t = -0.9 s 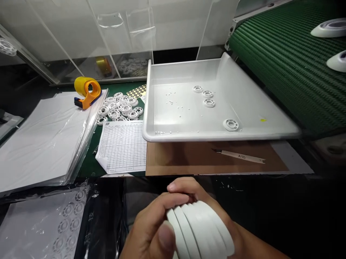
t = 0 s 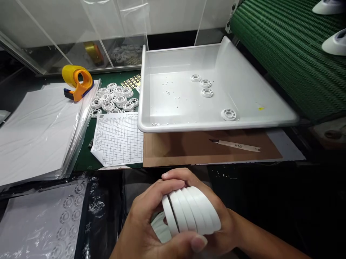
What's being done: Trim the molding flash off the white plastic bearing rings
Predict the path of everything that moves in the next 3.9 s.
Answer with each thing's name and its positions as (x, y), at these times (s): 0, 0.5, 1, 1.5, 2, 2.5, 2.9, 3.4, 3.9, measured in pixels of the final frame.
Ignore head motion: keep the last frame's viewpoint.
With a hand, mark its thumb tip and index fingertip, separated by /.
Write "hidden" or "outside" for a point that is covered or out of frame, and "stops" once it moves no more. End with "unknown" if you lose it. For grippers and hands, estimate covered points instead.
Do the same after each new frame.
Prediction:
stack of white plastic rings: (190, 212) (196, 214) (198, 212) (202, 204) (196, 206) (196, 196) (201, 194) (195, 196) (190, 196)
left hand: (205, 231)/(181, 188) (170, 176)/(180, 188) (167, 182)/(184, 193) (211, 256)/(179, 173) (174, 190)/(172, 182) (175, 206)/(166, 170) (152, 187)/(157, 209) (187, 183)/(186, 184) (186, 177)/(185, 182)
right hand: (190, 258)/(167, 177) (190, 253)/(167, 176) (184, 253)/(176, 176) (194, 245)/(179, 168) (181, 238)/(176, 173) (188, 233)/(175, 168) (189, 232)/(178, 169) (177, 230)/(176, 165) (182, 223)/(173, 165)

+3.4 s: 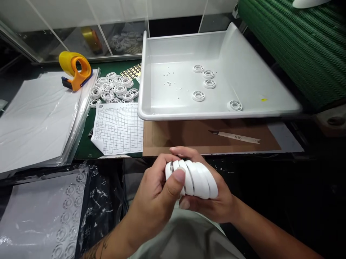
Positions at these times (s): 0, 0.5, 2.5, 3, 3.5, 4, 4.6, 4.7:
stack of white plastic rings: (192, 179) (188, 179) (195, 198) (184, 188) (181, 186) (181, 189) (176, 191) (164, 190)
right hand: (174, 209)/(175, 150) (179, 202)/(172, 151) (184, 204)/(179, 157) (179, 217)/(174, 156) (177, 207)/(171, 155) (173, 226)/(169, 171) (172, 218)/(164, 170) (186, 218)/(173, 195)

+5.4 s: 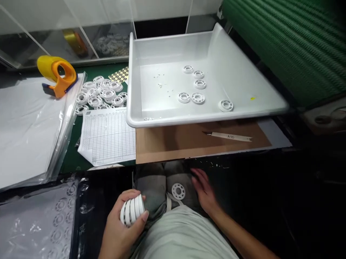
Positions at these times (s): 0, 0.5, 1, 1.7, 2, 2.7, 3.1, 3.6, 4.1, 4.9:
stack of white plastic rings: (132, 210) (135, 220) (131, 213) (177, 170) (184, 170) (181, 189) (183, 194) (165, 187) (174, 191) (157, 211)
white plastic bearing ring: (178, 191) (169, 198) (150, 214) hidden hidden hidden hidden hidden hidden hidden
left hand: (147, 204)/(139, 198) (151, 221)/(140, 206) (138, 230)/(143, 191) (183, 175)/(181, 145) (179, 188)/(164, 150) (185, 209)/(174, 170) (202, 220)/(185, 174) (186, 199)/(168, 170) (188, 216)/(179, 157) (189, 252)/(169, 187)
right hand: (189, 178)/(183, 171) (163, 187)/(165, 183) (157, 214)/(152, 201) (179, 193)/(166, 181) (167, 201)/(164, 169) (175, 212)/(165, 169) (178, 209)/(170, 158) (182, 201)/(172, 190) (175, 175)/(161, 184) (168, 191)/(159, 218)

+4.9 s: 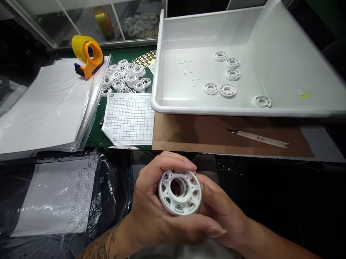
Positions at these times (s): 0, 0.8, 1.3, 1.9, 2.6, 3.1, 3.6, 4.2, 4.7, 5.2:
stack of white plastic rings: (180, 192) (169, 177) (163, 192) (161, 203) (162, 205) (160, 205) (160, 204) (160, 204) (158, 223) (158, 225)
white-handled trimming knife: (258, 138) (258, 138) (235, 133) (193, 198) (191, 198) (189, 197) (189, 197) (188, 197) (195, 203) (195, 206)
white plastic bearing ring: (181, 192) (172, 162) (165, 189) (167, 200) (168, 200) (163, 201) (163, 201) (163, 201) (160, 233) (160, 235)
left hand: (223, 235)/(197, 172) (166, 162)/(176, 155) (160, 215)/(174, 166) (194, 236)/(173, 177) (195, 226)/(172, 182) (200, 241)/(167, 184) (197, 232)/(168, 181) (193, 242)/(167, 180) outside/(180, 206) outside/(183, 211)
right hand: (195, 177)/(176, 200) (217, 156)/(209, 149) (238, 140)/(223, 130) (196, 197)/(176, 186) (191, 198)/(173, 183) (192, 198)/(169, 177) (194, 197)/(164, 180) (191, 197)/(169, 183) (188, 207)/(173, 200) (190, 214)/(176, 206)

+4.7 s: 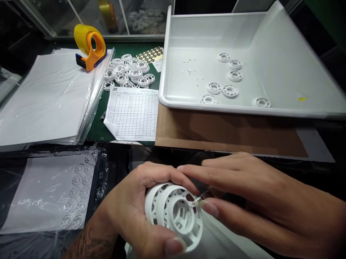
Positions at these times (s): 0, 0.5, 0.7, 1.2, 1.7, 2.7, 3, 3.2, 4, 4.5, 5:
stack of white plastic rings: (171, 213) (172, 214) (172, 215) (172, 206) (172, 203) (176, 175) (167, 176) (169, 185) (179, 190) (177, 191) (174, 189)
white-handled trimming knife: (207, 194) (207, 197) (204, 198) (210, 198) (200, 203) (224, 205) (220, 137) (219, 134) hidden (211, 186) (213, 189)
white plastic bearing ring: (184, 218) (185, 219) (183, 218) (183, 210) (186, 204) (190, 176) (207, 128) stops
white plastic bearing ring: hidden hidden hidden hidden hidden hidden (169, 173) (171, 183) (182, 188) (180, 189) (178, 188)
left hand: outside/(192, 196) outside/(197, 200) outside/(198, 208) outside/(190, 192) outside/(196, 192) (192, 200)/(189, 159) (180, 214)/(184, 148) outside/(188, 152) (222, 246)/(182, 142) (222, 237)/(184, 137) (214, 250)/(177, 137)
right hand: (202, 196)/(184, 191) (204, 203)/(187, 197) (202, 198)/(187, 192) (209, 201)/(183, 181) (197, 203)/(182, 192) (210, 203)/(189, 180) (205, 138)/(202, 136) (205, 134)/(202, 127) (206, 186)/(181, 155) (205, 186)/(178, 152) (209, 187)/(182, 165)

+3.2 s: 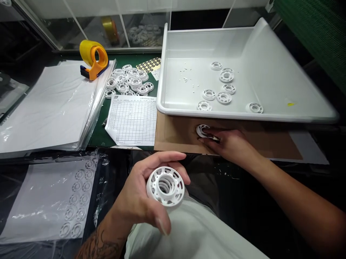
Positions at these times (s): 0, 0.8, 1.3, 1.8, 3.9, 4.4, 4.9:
stack of white plastic rings: (165, 187) (174, 191) (172, 191) (170, 190) (171, 220) (170, 214) (172, 204)
white-handled trimming knife: (215, 139) (206, 186) (200, 184) (202, 187) (217, 227) (239, 215) (212, 221)
left hand: (168, 253)/(183, 157) (213, 243)/(175, 147) (214, 235)/(176, 144) (207, 247)/(171, 143) unknown
right hand: (202, 139)/(200, 133) (199, 188)/(176, 159) (198, 188)/(173, 157) (202, 188)/(178, 168) (215, 258)/(181, 213) (200, 211)/(212, 220) (199, 236)/(172, 198)

